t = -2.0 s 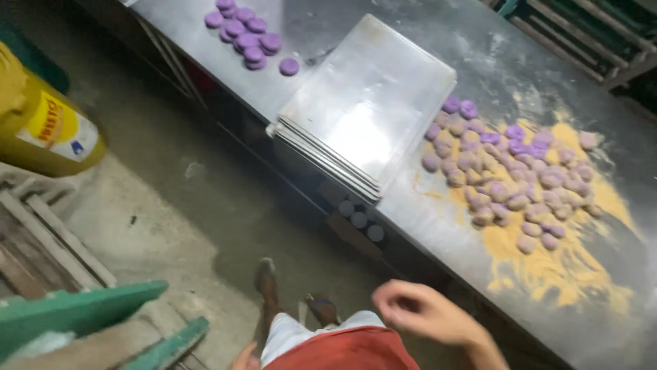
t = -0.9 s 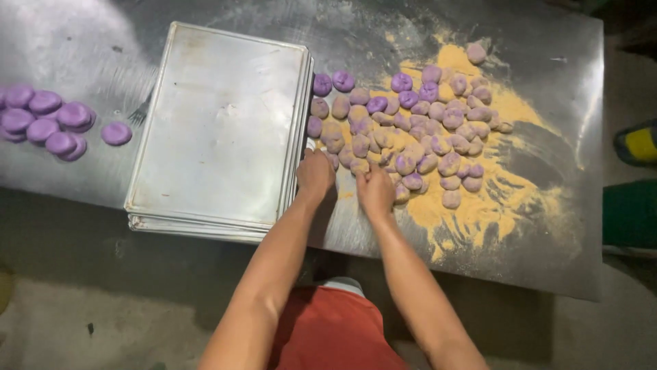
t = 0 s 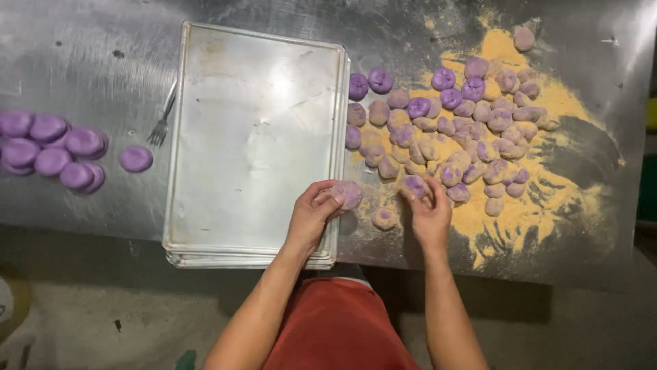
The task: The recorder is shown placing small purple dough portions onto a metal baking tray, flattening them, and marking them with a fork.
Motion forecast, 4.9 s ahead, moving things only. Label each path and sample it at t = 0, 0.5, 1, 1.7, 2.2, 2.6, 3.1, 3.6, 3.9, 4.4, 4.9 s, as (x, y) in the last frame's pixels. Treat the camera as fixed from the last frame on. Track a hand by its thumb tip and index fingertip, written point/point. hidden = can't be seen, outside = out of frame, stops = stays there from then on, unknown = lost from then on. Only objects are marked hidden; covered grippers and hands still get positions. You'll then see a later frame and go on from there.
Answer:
crumb-coated purple dough piece: (346, 194) (356, 206) (371, 207) (210, 41) (213, 54) (183, 48) stops
crumb-coated purple dough piece: (415, 187) (488, 226) (491, 192) (265, 57) (260, 54) (226, 43) stops
crumb-coated purple dough piece: hidden hidden hidden hidden hidden (380, 179) (450, 223) (371, 184) (299, 121) (270, 44) (270, 56)
crumb-coated purple dough piece: hidden hidden hidden hidden hidden hidden (385, 192) (320, 172) (249, 160) (173, 66) (176, 81)
left hand: (340, 198)/(339, 183) (351, 211)/(352, 196) (365, 209)/(363, 196) (207, 56)/(215, 37) (217, 86)/(219, 56) (369, 159)/(368, 149) (386, 191)/(382, 181) (309, 177)/(308, 166) (238, 167)/(241, 153) (164, 90)/(162, 54) (286, 138)/(294, 119)
right hand: (411, 195)/(425, 178) (497, 221)/(500, 225) (492, 195)/(494, 189) (261, 61)/(271, 54) (251, 76)/(261, 46) (375, 184)/(389, 169) (448, 228)/(462, 223) (386, 184)/(379, 173) (302, 122)/(304, 113) (267, 69)/(268, 39) (377, 159)/(383, 144)

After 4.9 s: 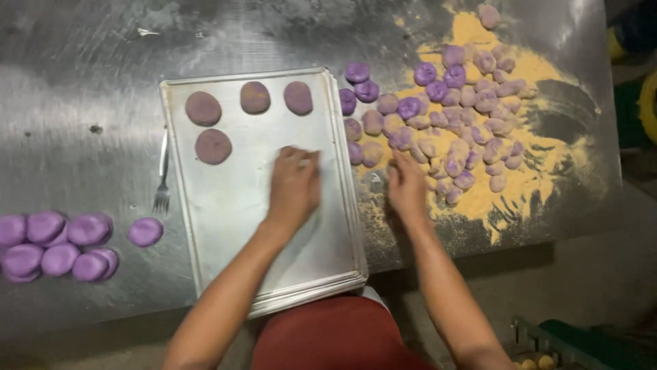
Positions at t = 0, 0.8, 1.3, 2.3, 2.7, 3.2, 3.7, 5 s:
crumb-coated purple dough piece: hidden (368, 178) (217, 125) (236, 131) stops
crumb-coated purple dough piece: hidden (412, 182) (265, 116) (279, 119) stops
crumb-coated purple dough piece: hidden hidden hidden hidden (339, 135) (198, 181) (193, 174) (195, 188)
crumb-coated purple dough piece: hidden hidden hidden (393, 184) (409, 191) (256, 172) (244, 154) (245, 168)
left hand: (313, 173)/(318, 153) (373, 185)/(363, 175) (217, 123)/(212, 112) (367, 120)/(363, 114) (350, 143)/(337, 126) (183, 186)/(175, 175) (180, 196)/(167, 166) (184, 256)/(186, 229)
right hand: (396, 168)/(399, 153) (420, 183)/(414, 173) (272, 133)/(259, 111) (388, 190)/(402, 176) (417, 192)/(413, 182) (261, 182)/(253, 164) (251, 191)/(230, 156) (268, 153)/(266, 119)

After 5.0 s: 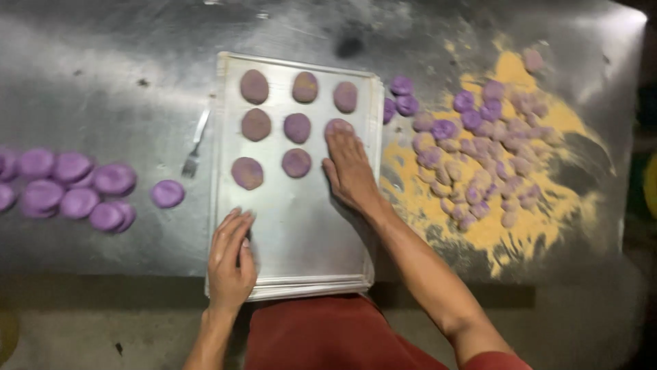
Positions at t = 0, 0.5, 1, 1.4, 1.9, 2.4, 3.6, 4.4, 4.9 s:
crumb-coated purple dough piece: (339, 131) (321, 144) stops
crumb-coated purple dough piece: hidden hidden (457, 171) (485, 190) (507, 271) (512, 246) (335, 173) (305, 178) (305, 178)
crumb-coated purple dough piece: hidden hidden hidden hidden hidden (486, 228) (248, 208) (212, 218) (212, 218)
crumb-coated purple dough piece: (411, 237) (411, 237) (411, 237) (411, 237) (411, 237) (411, 237) (411, 237) (407, 247) (396, 252)
crumb-coated purple dough piece: hidden hidden (403, 163) (427, 204) (431, 231) (431, 231) (431, 231) (429, 243) (432, 241)
left hand: (245, 243)/(253, 218) (445, 169)/(456, 149) (408, 167)/(408, 161) (429, 204)/(427, 195) (510, 251)/(515, 238) (491, 231)/(492, 223) (242, 218)/(237, 199) (422, 254)/(414, 246) (407, 259)/(400, 246)
right hand: (328, 160)/(333, 129) (472, 174)/(477, 161) (459, 174)/(471, 169) (490, 195)/(498, 193) (520, 275)/(523, 273) (528, 253)/(529, 250) (327, 195)/(329, 169) (439, 249)/(447, 246) (445, 246)/(442, 234)

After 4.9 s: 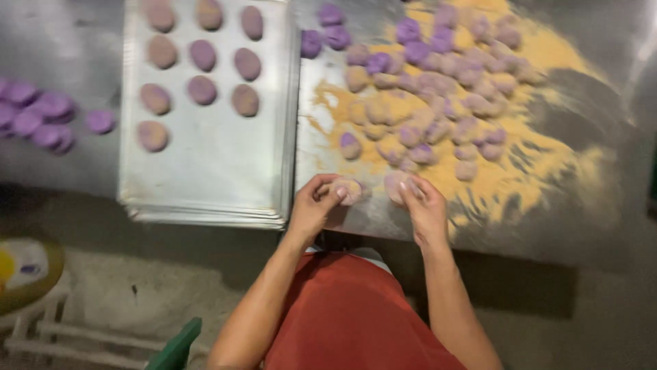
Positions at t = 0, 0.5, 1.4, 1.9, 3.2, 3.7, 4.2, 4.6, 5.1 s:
crumb-coated purple dough piece: (346, 191) (203, 135) (175, 124) stops
crumb-coated purple dough piece: (399, 187) (239, 135) (189, 119) stops
crumb-coated purple dough piece: hidden hidden hidden (357, 146) (100, 166) (111, 162) stops
crumb-coated purple dough piece: hidden hidden hidden (406, 167) (150, 162) (160, 159) stops
crumb-coated purple dough piece: hidden hidden hidden hidden hidden hidden (396, 144) (375, 168) (215, 168)
left hand: (342, 191)/(341, 179) (193, 132)/(188, 115) (350, 158)/(353, 140) (355, 143)/(348, 135) (110, 177)/(93, 147) (123, 200)/(108, 166) (153, 256)/(146, 240) (213, 331)/(208, 328) (96, 259)/(89, 243)
right hand: (403, 187)/(405, 175) (239, 133)/(248, 121) (422, 175)/(432, 171) (401, 168)/(414, 162) (156, 170)/(156, 144) (221, 170)/(222, 147) (389, 149)/(399, 145) (372, 168)/(375, 159) (207, 166)/(213, 156)

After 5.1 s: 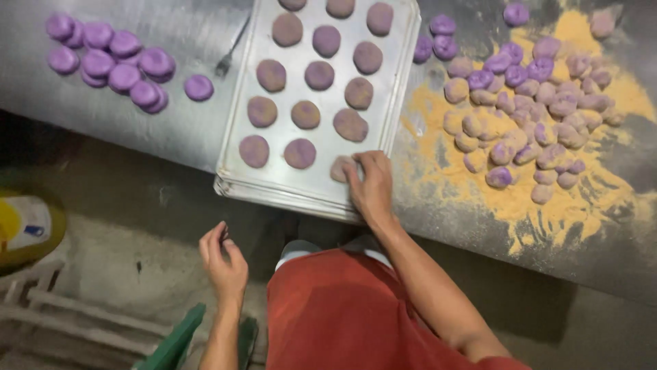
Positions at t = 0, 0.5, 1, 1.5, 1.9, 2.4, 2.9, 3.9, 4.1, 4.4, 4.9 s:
metal fork: (234, 45) (234, 45) (239, 46) (237, 45) (235, 43) (308, 186) (457, 169) (463, 163) stops
crumb-coated purple dough piece: (344, 170) (358, 173) (349, 172) (349, 172) (348, 160) (368, 166) stops
left hand: (227, 243)/(221, 226) (297, 189)/(282, 148) (236, 73)/(228, 54) (234, 64)/(227, 57) (244, 75)/(228, 59) (316, 170)/(321, 171) (284, 159)/(262, 123) (312, 94)/(293, 54) (316, 64)/(296, 25) (335, 51)/(316, 11) (350, 36)/outside
right hand: (345, 168)/(352, 159) (344, 191)/(357, 161) (374, 178)/(377, 162) (380, 178)/(387, 159) (353, 160)/(354, 143) (368, 184)/(368, 165) (449, 175)/(461, 176) (324, 79)/(345, 47) (320, 80)/(336, 47) (345, 37)/(368, 2) (356, 15)/outside

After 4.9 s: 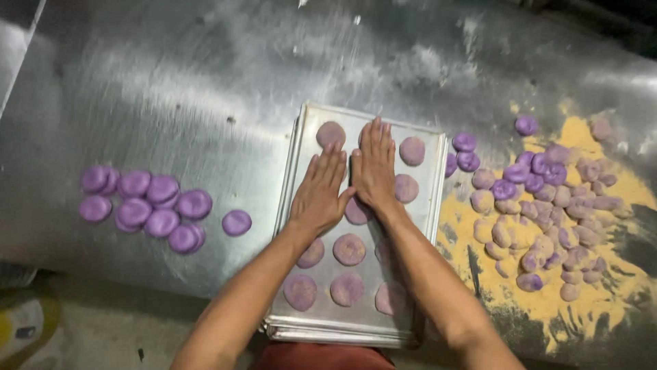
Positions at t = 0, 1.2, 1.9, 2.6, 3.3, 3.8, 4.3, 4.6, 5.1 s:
metal fork: (475, 277) hidden hidden (432, 315) (315, 273) (380, 246) (420, 260) (467, 262) (454, 230)
left hand: (355, 176)/(344, 140) (384, 166)/(378, 128) (318, 242)/(307, 216) (366, 305)/(364, 295) (283, 284)/(280, 277) (296, 248)/(297, 244) (378, 260)/(380, 252) (388, 246)/(389, 238) (360, 216)/(357, 202)
right hand: (357, 151)/(370, 123) (388, 166)/(398, 138) (476, 272)/(480, 273) (416, 297)/(415, 292) (306, 267)/(306, 264) (363, 236)/(362, 235) (421, 252)/(423, 249) (438, 238)/(438, 234) (426, 209)/(428, 207)

